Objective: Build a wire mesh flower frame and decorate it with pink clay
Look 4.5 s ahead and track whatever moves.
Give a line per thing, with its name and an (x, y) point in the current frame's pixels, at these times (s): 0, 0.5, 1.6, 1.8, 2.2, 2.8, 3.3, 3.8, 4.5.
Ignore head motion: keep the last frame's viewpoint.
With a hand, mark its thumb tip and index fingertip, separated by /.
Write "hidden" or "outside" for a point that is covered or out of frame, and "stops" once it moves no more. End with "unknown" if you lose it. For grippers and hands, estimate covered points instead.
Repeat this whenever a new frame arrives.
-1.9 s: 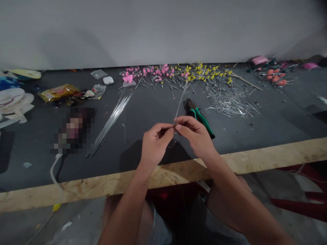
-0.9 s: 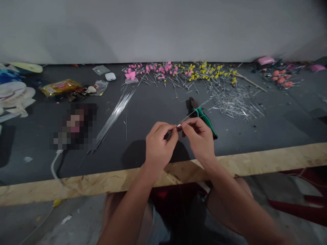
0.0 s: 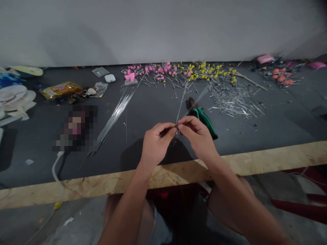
wire mesh flower frame with long stem: (176, 128) (178, 131) (176, 135) (176, 136) (177, 138) (170, 134) (172, 128) (176, 129) (178, 128)
thin silver binding wire: (193, 106) (197, 104) (197, 101) (193, 101) (197, 105) (209, 137) (188, 122) (197, 110) (204, 104)
left hand: (176, 128)/(177, 126) (177, 132)/(180, 131) (176, 132)/(179, 131) (176, 132)/(178, 132) (178, 134)/(178, 134) (172, 128)/(172, 130) (173, 125)/(173, 125) (176, 129)/(177, 125) (177, 127)/(178, 125)
right hand: (179, 126)/(179, 124) (181, 126)/(180, 123) (180, 126)/(182, 123) (179, 126)/(180, 123) (181, 129)/(180, 127) (178, 139)/(179, 137) (177, 126)/(176, 125) (178, 124)/(178, 124) (180, 124)/(179, 127)

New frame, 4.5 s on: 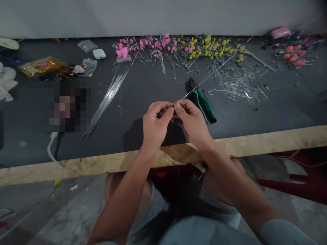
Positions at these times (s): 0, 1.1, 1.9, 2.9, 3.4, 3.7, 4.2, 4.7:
wire mesh flower frame with long stem: (173, 110) (174, 111) (172, 117) (170, 116) (171, 117) (170, 114) (173, 114) (175, 118)
thin silver binding wire: (203, 82) (197, 66) (185, 86) (189, 72) (189, 79) (197, 78) (194, 82) (191, 83)
left hand: (172, 109)/(174, 107) (172, 110)/(172, 106) (173, 116)/(172, 114) (168, 113)/(171, 111) (174, 111)/(175, 114) (178, 112)/(172, 111) (174, 114)/(175, 110) (172, 117)/(177, 114)
right hand: (175, 105)/(174, 108) (174, 107)/(175, 112) (173, 114)/(173, 117) (170, 110)/(172, 116) (171, 110)/(173, 115) (174, 110)/(174, 115) (175, 105)/(175, 112) (176, 109)/(176, 116)

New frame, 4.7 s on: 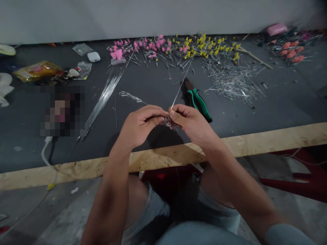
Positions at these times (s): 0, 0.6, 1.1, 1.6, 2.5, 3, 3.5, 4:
wire mesh flower frame with long stem: (168, 120) (168, 118) (166, 112) (162, 113) (164, 111) (165, 113) (165, 114) (166, 116)
thin silver binding wire: (182, 84) (183, 86) (193, 79) (194, 75) (189, 78) (188, 88) (193, 77) (185, 82)
left hand: (165, 119)/(169, 116) (166, 114)/(162, 112) (164, 112)/(166, 108) (162, 113)/(166, 110) (165, 111)/(167, 109) (168, 114)/(170, 108) (165, 115)/(169, 112) (166, 114)/(171, 116)
right hand: (167, 110)/(169, 117) (168, 110)/(169, 117) (168, 109)/(166, 110) (164, 110)/(165, 114) (168, 109)/(167, 110) (169, 109)/(170, 111) (166, 110)/(167, 112) (166, 111)/(167, 113)

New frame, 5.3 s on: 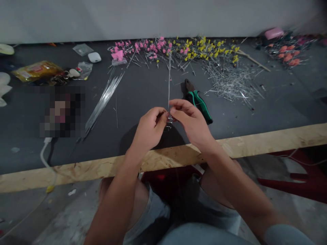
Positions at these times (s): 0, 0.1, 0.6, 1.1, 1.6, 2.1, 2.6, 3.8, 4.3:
wire mesh flower frame with long stem: (169, 117) (169, 117) (170, 114) (160, 115) (159, 114) (160, 115) (167, 121) (164, 125) (164, 120)
thin silver binding wire: (170, 88) (169, 90) (176, 105) (180, 105) (179, 108) (190, 113) (201, 133) (216, 137) (219, 116)
left hand: (167, 114)/(168, 117) (168, 116)/(169, 118) (173, 113)/(171, 114) (161, 109)/(160, 112) (163, 109)/(160, 114) (163, 111)/(161, 115) (172, 122)/(171, 122) (170, 121)/(167, 126) (169, 118)/(165, 124)
right hand: (170, 111)/(169, 104) (170, 110)/(168, 106) (172, 107)/(172, 105) (173, 109)/(175, 106) (176, 111)/(177, 107) (179, 108)/(177, 105) (175, 119)/(175, 119) (175, 126)/(168, 114) (170, 120)/(167, 115)

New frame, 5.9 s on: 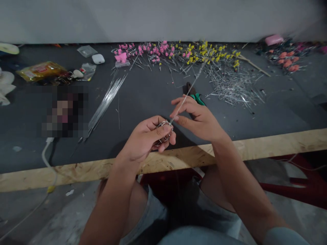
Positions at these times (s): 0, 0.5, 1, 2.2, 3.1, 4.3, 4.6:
wire mesh flower frame with long stem: (166, 131) (153, 111) (161, 122) (163, 129) (159, 121) (151, 111) (157, 117)
thin silver binding wire: (178, 112) (175, 128) (150, 98) (171, 126) (166, 127) (166, 110) (175, 118)
left hand: (173, 126)/(168, 132) (157, 112)/(156, 116) (165, 127)/(165, 129) (168, 130)/(164, 133) (162, 122)/(161, 126) (156, 106)/(155, 112) (161, 118)/(161, 122)
right hand: (174, 119)/(171, 120) (170, 123)/(163, 118) (169, 122)/(165, 115) (172, 129)/(168, 128) (168, 131)/(164, 128) (170, 111)/(175, 117) (170, 120)/(173, 124)

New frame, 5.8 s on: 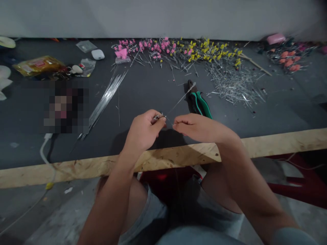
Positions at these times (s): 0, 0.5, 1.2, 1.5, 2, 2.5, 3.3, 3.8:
wire mesh flower frame with long stem: (161, 118) (168, 147) (161, 120) (161, 118) (161, 125) (166, 156) (160, 119) (163, 120)
thin silver binding wire: (171, 124) (180, 147) (172, 122) (171, 122) (173, 135) (175, 151) (168, 121) (170, 126)
left hand: (166, 119)/(165, 123) (167, 151)/(169, 156) (166, 120)/(164, 123) (164, 120)/(164, 124) (163, 128)/(162, 132) (168, 160)/(167, 165) (164, 120)/(163, 125) (166, 122)/(164, 127)
right hand: (175, 126)/(185, 132) (186, 143)/(192, 152) (174, 122)/(184, 132) (173, 123)/(186, 129) (179, 130)/(184, 138) (180, 145)/(186, 157) (171, 126)/(177, 137) (172, 129)/(182, 136)

